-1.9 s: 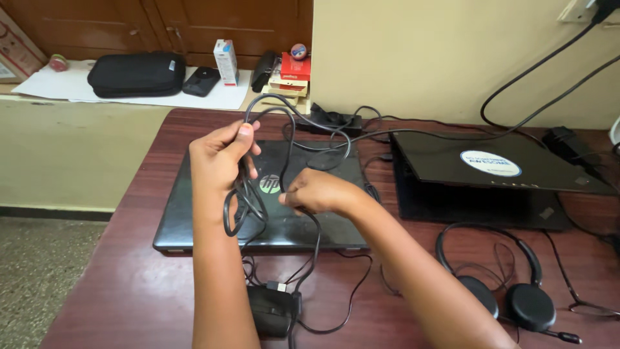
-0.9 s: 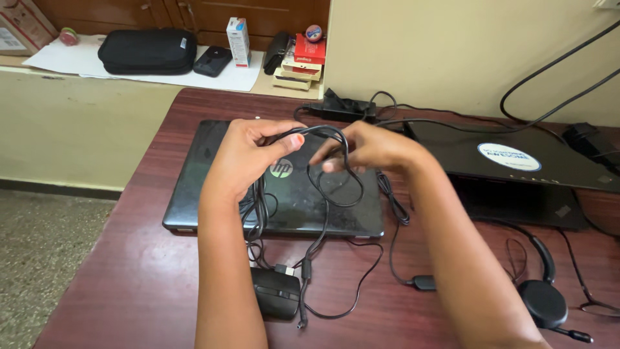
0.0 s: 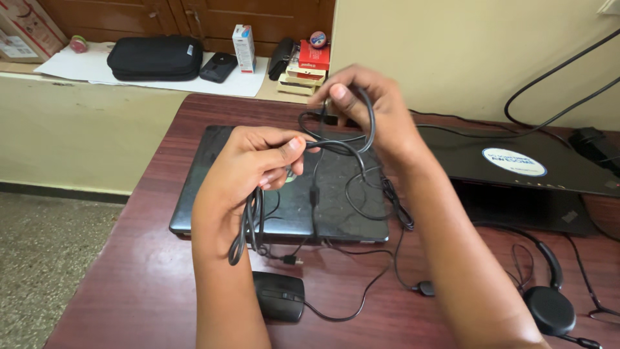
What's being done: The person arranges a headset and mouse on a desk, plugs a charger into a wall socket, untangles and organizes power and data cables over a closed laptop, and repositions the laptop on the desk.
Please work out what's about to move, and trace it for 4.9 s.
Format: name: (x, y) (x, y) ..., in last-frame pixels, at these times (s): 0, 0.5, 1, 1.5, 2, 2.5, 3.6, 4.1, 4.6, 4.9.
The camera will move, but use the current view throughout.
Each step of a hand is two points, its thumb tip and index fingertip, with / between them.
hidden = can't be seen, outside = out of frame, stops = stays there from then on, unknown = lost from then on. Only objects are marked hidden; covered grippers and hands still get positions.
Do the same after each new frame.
black laptop charger cable: (320, 150) (324, 141) (317, 142) (328, 145) (319, 147) (317, 152) (342, 171) (374, 163) (372, 159) (372, 158)
left hand: (298, 146)/(311, 148) (279, 128)/(287, 135) (266, 124)/(273, 123) (305, 125)/(311, 126) (293, 117)/(299, 117) (255, 98)/(262, 93) (319, 108)/(321, 109) (365, 153)/(361, 145) (366, 154)/(360, 151) (367, 158)/(361, 155)
right hand: (333, 90)/(324, 99) (411, 84)/(403, 65) (407, 109)/(404, 106) (374, 135)/(367, 122) (348, 164)/(354, 172) (381, 168)/(388, 179) (356, 182)/(357, 180) (391, 154)/(389, 159) (380, 159)/(390, 150) (379, 165)/(388, 162)

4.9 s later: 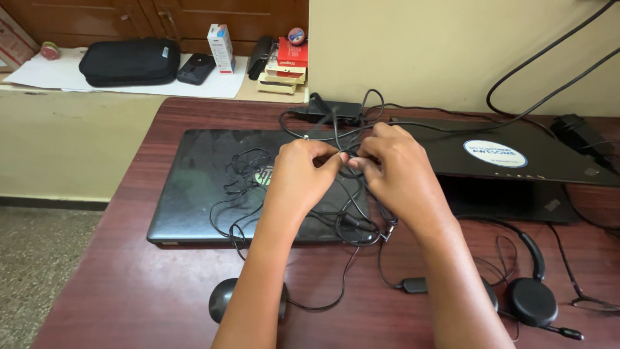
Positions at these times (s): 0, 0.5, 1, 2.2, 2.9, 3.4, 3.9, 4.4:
black laptop charger cable: (349, 157) (340, 152) (346, 136) (265, 128) (268, 110) (291, 121) (317, 131) (316, 140)
left hand: (343, 157)/(339, 154) (312, 142)/(307, 137) (303, 134)/(304, 133) (246, 101)/(257, 99) (251, 123)/(259, 117) (276, 138)/(285, 126) (305, 141)/(314, 129) (318, 140)/(332, 116)
right hand: (356, 164)/(364, 160) (366, 166)/(373, 167) (431, 104)/(425, 129) (355, 207)/(347, 210) (387, 127)/(393, 123) (365, 106)/(361, 122) (379, 98)/(359, 102) (342, 122)/(335, 142)

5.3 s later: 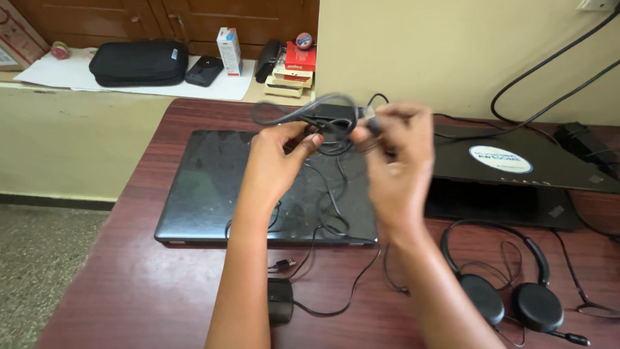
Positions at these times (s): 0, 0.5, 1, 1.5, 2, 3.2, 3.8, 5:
black laptop charger cable: (331, 126) (321, 151) (299, 134) (307, 112) (307, 120) (268, 102) (264, 122) (299, 124)
left hand: (322, 136)/(318, 136) (296, 142)/(305, 118) (240, 137)/(232, 135) (272, 118)/(281, 114) (296, 122)/(310, 123) (194, 91)/(168, 67) (323, 121)/(334, 79) (298, 119)/(296, 101)
right hand: (357, 132)/(360, 124) (463, 116)/(442, 121) outside/(599, 70) (413, 91)/(400, 97) (299, 140)/(304, 129) (350, 71)/(364, 46) (327, 97)/(338, 70) (312, 122)/(316, 119)

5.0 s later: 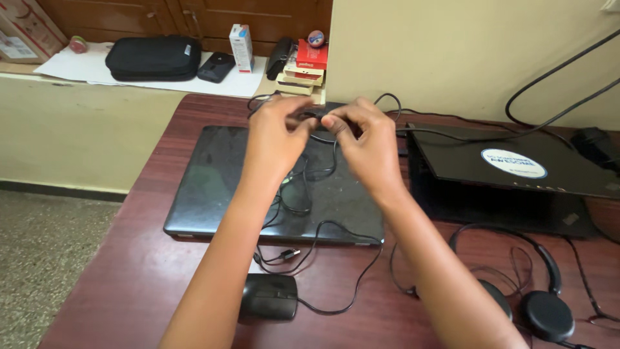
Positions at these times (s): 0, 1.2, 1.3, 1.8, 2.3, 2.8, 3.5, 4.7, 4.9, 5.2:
black HP laptop: (281, 186) (281, 186) (281, 186) (281, 186) (281, 186) (259, 172) (273, 188) (267, 177) (272, 177) (283, 178)
black laptop charger cable: (312, 121) (238, 105) (233, 107) (233, 105) (240, 104) (247, 106) (237, 109) stops
left hand: (311, 116)/(310, 98) (142, 53)/(130, 46) (130, 64)/(118, 63) (168, 132)/(160, 130) (181, 137)/(177, 137) (184, 147)/(178, 148) (185, 165)/(184, 167) (188, 139)/(182, 139) stops
right hand: (325, 119)/(329, 117) (335, 143)/(330, 131) (332, 145)/(327, 134) (327, 151)/(322, 140) (352, 157)/(343, 141) (379, 183)/(384, 166) (377, 166)/(387, 152) (350, 140)/(358, 119) (354, 141)/(362, 123) (361, 144)/(371, 127)

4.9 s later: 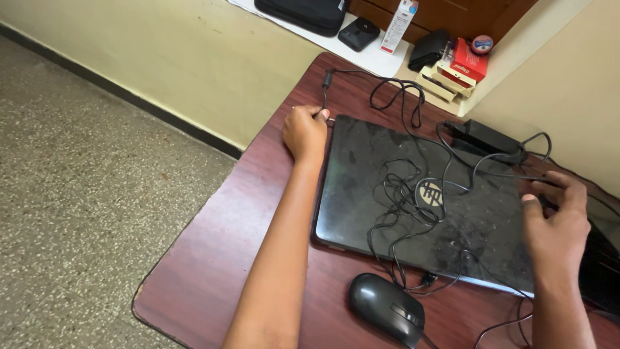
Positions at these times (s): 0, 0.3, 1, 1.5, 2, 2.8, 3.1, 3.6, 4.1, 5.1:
black HP laptop: (427, 202) (427, 202) (428, 208) (438, 216) (441, 220) (432, 214) (432, 209) (444, 218) (465, 230) (465, 230)
black laptop charger cable: (397, 99) (397, 99) (395, 104) (405, 121) (392, 126) (398, 135) (393, 132) (409, 130) (579, 203) (537, 186)
thin black mouse cable: (403, 215) (403, 215) (403, 215) (403, 215) (403, 215) (403, 215) (403, 215) (403, 215) (403, 215) (428, 256)
left hand: (327, 111)/(319, 112) (327, 112)/(320, 111) (318, 112)/(311, 114) (308, 111)/(308, 122) (303, 173)/(309, 162) (326, 262)/(306, 211) (323, 249)/(299, 208) (313, 210)/(297, 193) (510, 197)/(525, 189) (421, 245)/(439, 236)
right hand: (528, 197)/(551, 183) (532, 203)/(555, 191) (502, 247)/(509, 232) (466, 299)/(469, 277) (467, 304)/(463, 289) (468, 308)/(465, 304) (473, 304)/(470, 301) (462, 308)/(459, 297) (525, 233)/(585, 177) (497, 226)/(479, 205)

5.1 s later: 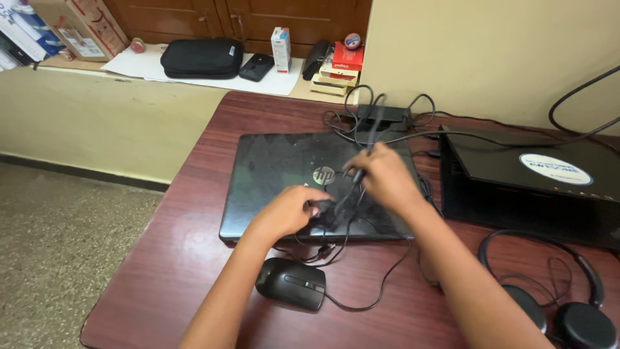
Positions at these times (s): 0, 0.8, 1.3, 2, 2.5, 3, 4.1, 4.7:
black HP laptop: (322, 185) (322, 185) (322, 185) (323, 182) (323, 185) (322, 178) (302, 179) (298, 177)
black laptop charger cable: (370, 131) (428, 106) (415, 110) (443, 118) stops
thin black mouse cable: (334, 218) (374, 286) (369, 275) (373, 284) stops
left hand: (316, 210)/(330, 198) (380, 253)/(391, 250) (377, 235)/(384, 231) (269, 234)/(237, 182) (262, 242)/(224, 198) (251, 226)/(227, 180) (252, 201)/(235, 206) (246, 207)/(245, 214)
right hand: (368, 173)/(348, 162) (446, 87)/(439, 84) (444, 121)/(425, 104) (420, 162)/(416, 151) (415, 185)/(416, 170) (409, 184)/(421, 171) (356, 138)/(359, 131) (354, 133)/(355, 134)

